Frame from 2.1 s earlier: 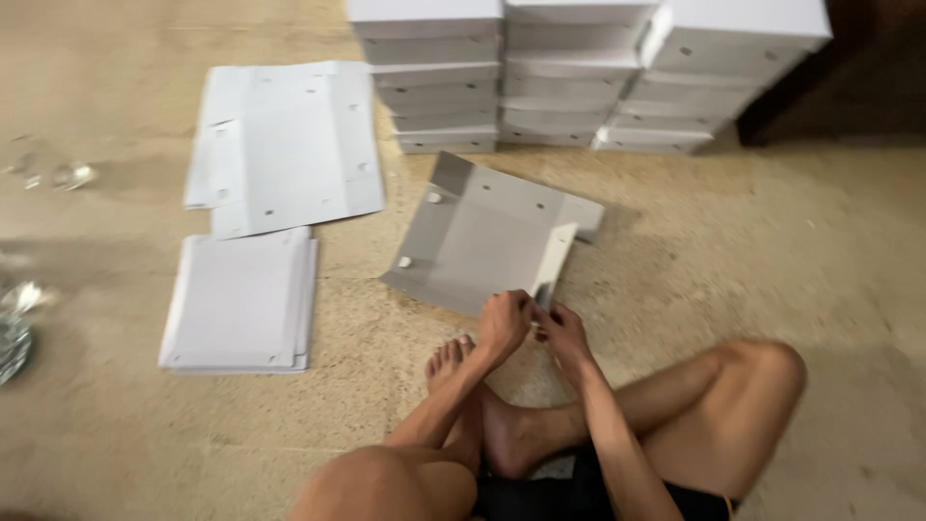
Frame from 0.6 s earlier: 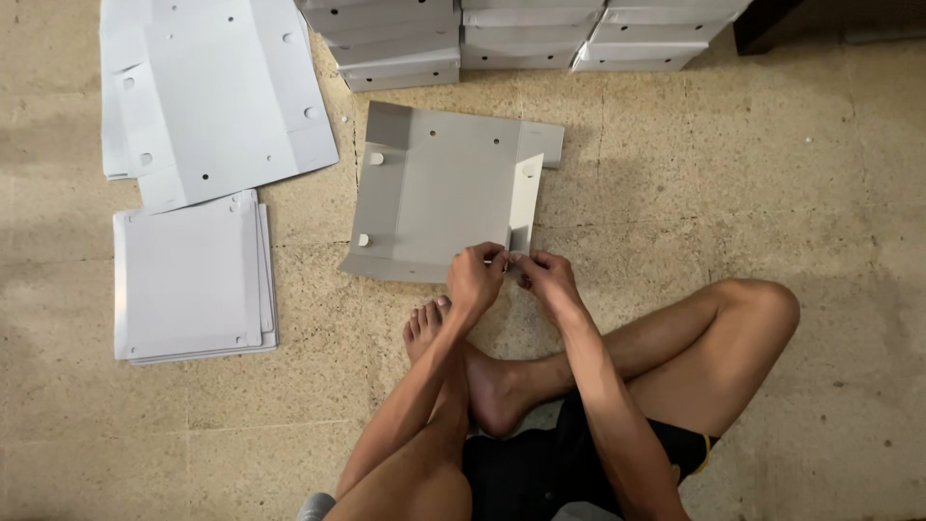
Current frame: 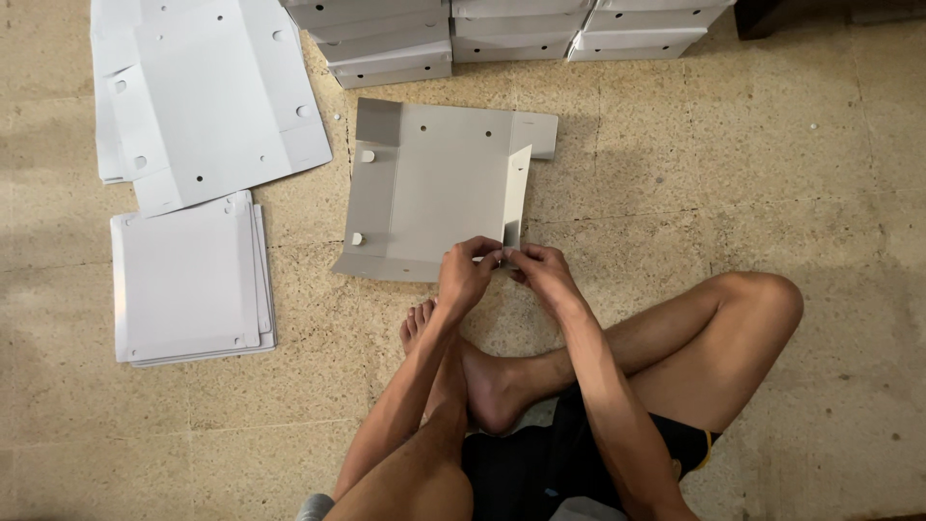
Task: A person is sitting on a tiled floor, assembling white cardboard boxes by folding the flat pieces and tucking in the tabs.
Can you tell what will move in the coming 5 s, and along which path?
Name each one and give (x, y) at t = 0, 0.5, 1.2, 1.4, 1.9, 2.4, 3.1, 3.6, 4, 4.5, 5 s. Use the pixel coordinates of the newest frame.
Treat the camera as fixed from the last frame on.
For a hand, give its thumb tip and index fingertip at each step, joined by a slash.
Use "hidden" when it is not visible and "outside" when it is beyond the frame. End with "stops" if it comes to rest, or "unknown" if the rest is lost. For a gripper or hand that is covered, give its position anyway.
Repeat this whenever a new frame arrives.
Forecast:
foldable cardboard box with gray interior: (438, 192) (436, 194) (439, 197) (444, 207) (463, 222) (455, 227) (441, 231) (438, 237) stops
left hand: (498, 254)/(502, 245) (500, 248)/(508, 238) (506, 258)/(503, 254) (508, 263)/(506, 263) (529, 137)/(550, 108) (504, 127)/(517, 136) (513, 177)/(513, 174) (508, 192)/(509, 187) (510, 197)/(512, 192) (512, 198)/(513, 188) (508, 196)/(508, 181)
right hand: (499, 251)/(500, 255) (510, 245)/(506, 259) (500, 258)/(514, 272) (511, 270)/(522, 286) (508, 177)/(540, 183) (536, 180)/(538, 192) (517, 185)/(518, 199) (513, 185)/(515, 199) (515, 188)/(515, 201) (515, 189)/(514, 201) (516, 186)/(514, 217)

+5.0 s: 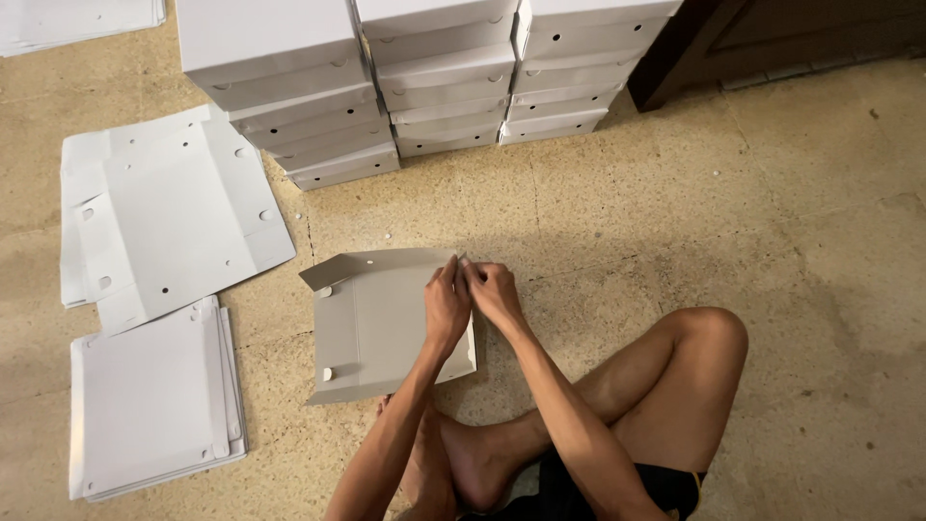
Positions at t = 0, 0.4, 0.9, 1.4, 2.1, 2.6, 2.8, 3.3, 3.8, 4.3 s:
foldable cardboard box with gray interior: (392, 323) (389, 320) (389, 321) (389, 296) (416, 292) (421, 301) (419, 303) (410, 306) (398, 308) (398, 310)
left hand: (458, 273)/(457, 260) (448, 262)/(454, 259) (450, 277)/(456, 278) (465, 327)/(465, 306) (431, 373)/(448, 366) (350, 275)/(345, 246) (346, 277)/(343, 253) (338, 249)/(338, 243) (323, 258)/(325, 245) (338, 265)/(346, 247)
right hand: (465, 263)/(468, 291) (461, 265)/(468, 292) (462, 270)/(474, 281) (473, 272)/(489, 279) (467, 260)/(483, 226) (476, 258)/(464, 232) (476, 261)/(464, 241) (463, 264)/(447, 260) (446, 266)/(426, 253) (449, 263)/(426, 250)

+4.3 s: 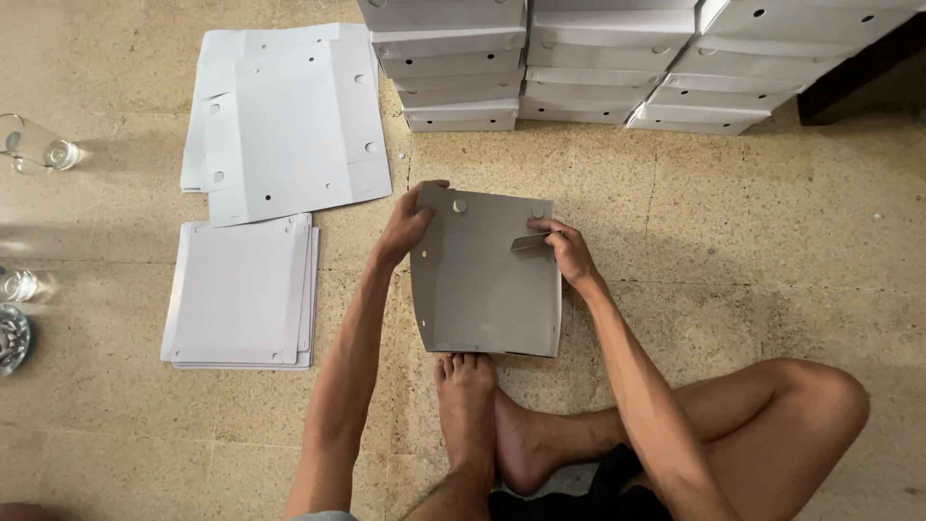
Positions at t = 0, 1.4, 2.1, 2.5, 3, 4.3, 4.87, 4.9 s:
foldable cardboard box with gray interior: (486, 274) (490, 278) (494, 280) (493, 283) (520, 292) (530, 263) (520, 264) (520, 264)
left hand: (443, 213)/(454, 196) (441, 210)/(454, 215) (449, 206)/(440, 228) (455, 208)/(449, 217) (444, 284)/(449, 279) (570, 329)/(567, 333) (565, 320)/(560, 322) (565, 320)/(559, 321)
right hand: (547, 239)/(526, 220) (550, 231)/(537, 237) (555, 224)/(549, 249) (544, 238)/(543, 250) (584, 278)/(585, 274) (596, 315)/(599, 313) (579, 317)/(576, 325) (579, 316)/(576, 324)

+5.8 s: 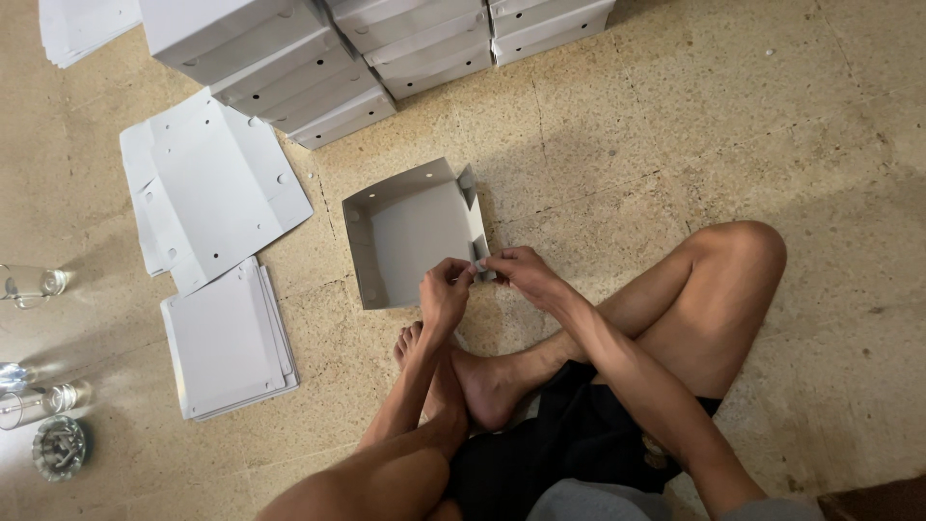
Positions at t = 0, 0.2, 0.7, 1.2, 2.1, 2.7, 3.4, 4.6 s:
foldable cardboard box with gray interior: (415, 236) (407, 240) (405, 246) (394, 261) (390, 257) (402, 244) (409, 255) (402, 248)
left hand: (473, 268)/(472, 268) (475, 265)/(474, 267) (469, 271)/(464, 269) (460, 276)/(455, 276) (456, 284)/(458, 290) (445, 300)/(448, 304) (475, 207)/(464, 203) (474, 236)/(476, 222)
right hand: (477, 258)/(486, 269) (472, 257)/(480, 270) (479, 268)/(476, 275) (466, 273)/(464, 272) (471, 285)/(462, 288) (504, 254)/(491, 264) (476, 220)/(481, 228) (476, 222)/(473, 230)

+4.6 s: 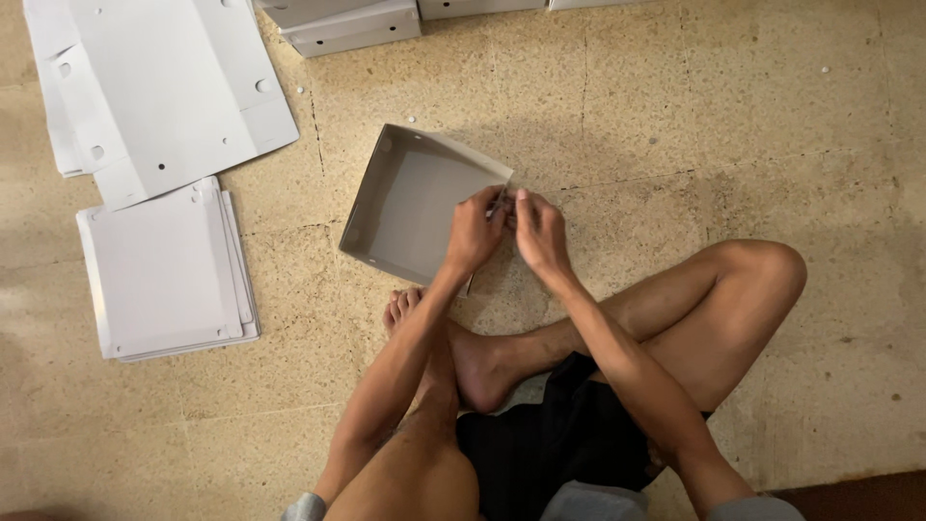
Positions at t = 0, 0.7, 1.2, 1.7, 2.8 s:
foldable cardboard box with gray interior: (422, 205) (451, 153) stops
left hand: (506, 207)/(509, 191) (449, 229)/(413, 190) (400, 233)/(392, 200) (401, 227)/(393, 196) (404, 223)/(392, 190)
right hand: (522, 194)/(508, 200) (501, 232)/(523, 178) (489, 216)/(507, 179) stops

